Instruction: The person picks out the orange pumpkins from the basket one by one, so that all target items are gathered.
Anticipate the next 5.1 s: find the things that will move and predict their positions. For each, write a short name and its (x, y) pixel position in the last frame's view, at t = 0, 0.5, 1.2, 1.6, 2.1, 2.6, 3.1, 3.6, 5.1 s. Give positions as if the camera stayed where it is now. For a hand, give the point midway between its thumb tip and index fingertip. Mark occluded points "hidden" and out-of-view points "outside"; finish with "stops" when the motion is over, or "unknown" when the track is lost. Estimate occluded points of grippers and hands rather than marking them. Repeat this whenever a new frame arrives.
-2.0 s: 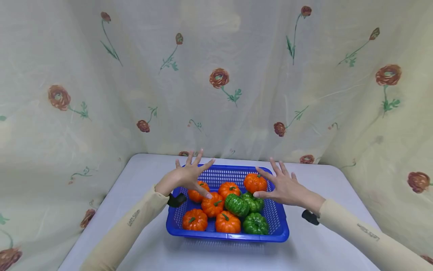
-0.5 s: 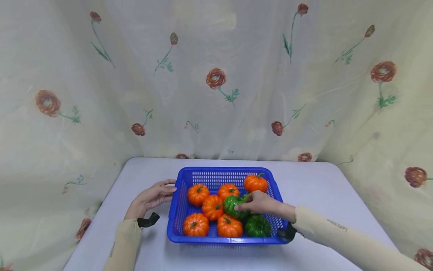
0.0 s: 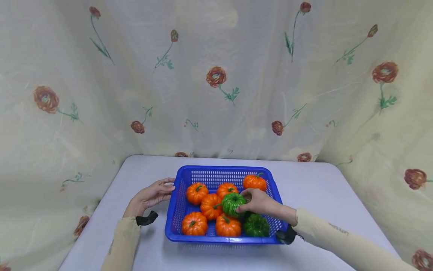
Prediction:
green pumpkin: (233, 205) (243, 197) (258, 195) (249, 207) (245, 209) stops
orange pumpkin: (254, 184) (254, 184) (254, 184) (254, 184) (254, 184) (254, 185) (247, 185) (249, 186) (295, 185)
right hand: (242, 199) (252, 191) (266, 189) (256, 200) (254, 197) (259, 184) (252, 182) (254, 181) (299, 180)

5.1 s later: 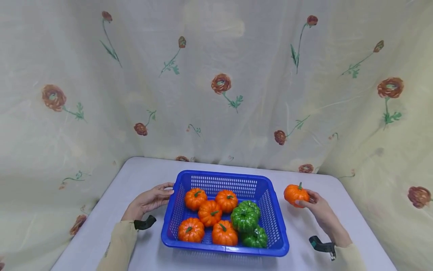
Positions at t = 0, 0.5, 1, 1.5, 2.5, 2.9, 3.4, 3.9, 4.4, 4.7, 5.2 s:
right hand: (300, 191) (299, 197) (298, 199) (297, 200) (298, 199) (299, 199) (302, 185) (256, 198) (233, 222) stops

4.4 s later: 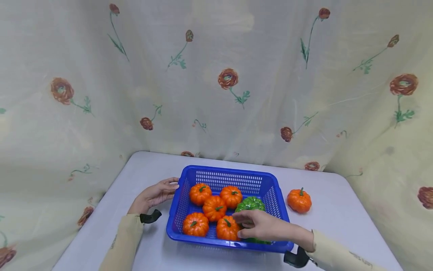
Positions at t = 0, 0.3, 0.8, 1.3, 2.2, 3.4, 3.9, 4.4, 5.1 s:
orange pumpkin: (228, 229) (229, 229) (230, 228) (229, 229) (234, 223) (323, 199) (324, 206) stops
right hand: (238, 218) (238, 219) (236, 219) (235, 219) (240, 213) (324, 191) (326, 197) (325, 197) (263, 181)

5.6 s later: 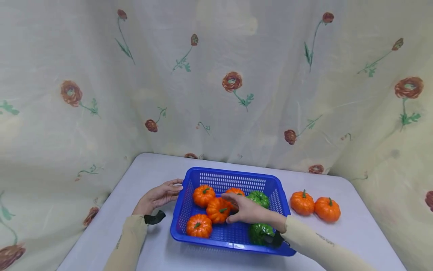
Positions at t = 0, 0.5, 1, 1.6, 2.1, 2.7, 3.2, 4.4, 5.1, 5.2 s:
orange pumpkin: (219, 210) (218, 211) (218, 212) (234, 206) (296, 208) (320, 225) stops
right hand: (228, 201) (224, 203) (221, 205) (237, 200) (298, 200) (319, 215) (302, 195) (208, 218) (212, 213) (213, 212)

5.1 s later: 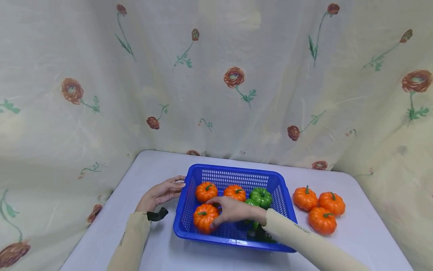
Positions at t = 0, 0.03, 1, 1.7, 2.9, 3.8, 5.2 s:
orange pumpkin: (206, 218) (207, 218) (322, 206) hidden (350, 225) stops
right hand: (214, 210) (215, 209) (323, 199) unknown

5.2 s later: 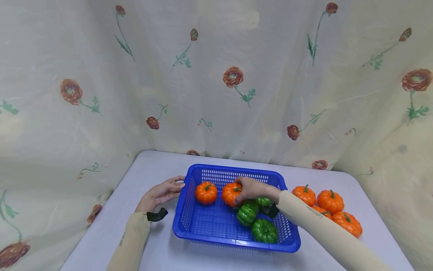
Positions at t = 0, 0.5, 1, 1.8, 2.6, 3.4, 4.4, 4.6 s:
orange pumpkin: (233, 194) (248, 196) (296, 213) (330, 240) stops
right hand: (239, 190) (254, 189) (299, 205) (331, 230) (331, 233) (278, 189) (217, 188) (215, 187)

